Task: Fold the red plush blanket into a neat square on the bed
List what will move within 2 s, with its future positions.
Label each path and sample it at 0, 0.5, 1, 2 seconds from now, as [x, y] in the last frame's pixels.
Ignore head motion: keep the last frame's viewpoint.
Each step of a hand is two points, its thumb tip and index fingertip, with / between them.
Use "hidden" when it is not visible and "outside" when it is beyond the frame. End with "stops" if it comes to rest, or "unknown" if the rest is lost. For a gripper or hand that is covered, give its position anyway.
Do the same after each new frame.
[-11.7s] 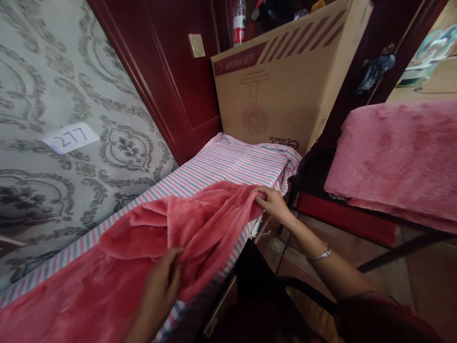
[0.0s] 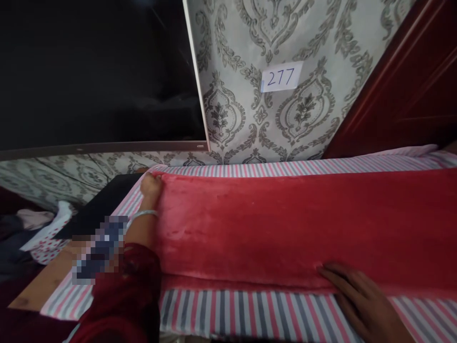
red plush blanket: [328, 229] [334, 227] [338, 230] [333, 239]
left hand: [162, 177]/[157, 179] [168, 182]/[161, 184] [155, 210]/[149, 209] [162, 269]/[164, 249]

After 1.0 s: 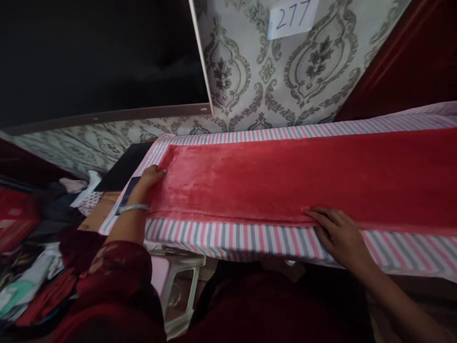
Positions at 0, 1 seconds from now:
left hand: [166, 171]/[160, 171] [176, 211]/[176, 198]

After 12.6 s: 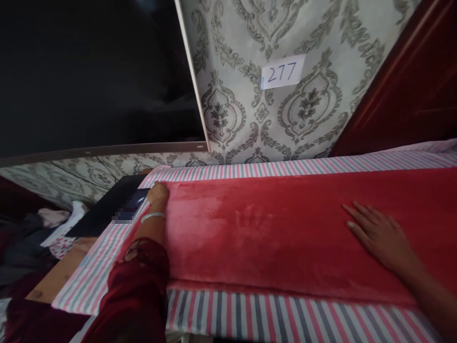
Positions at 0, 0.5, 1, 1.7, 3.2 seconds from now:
red plush blanket: [343, 233] [340, 228] [338, 230] [337, 228] [288, 203]
right hand: [349, 222]/[341, 205] [347, 219]/[341, 204] [346, 218]/[341, 203] [341, 213]/[337, 200] outside

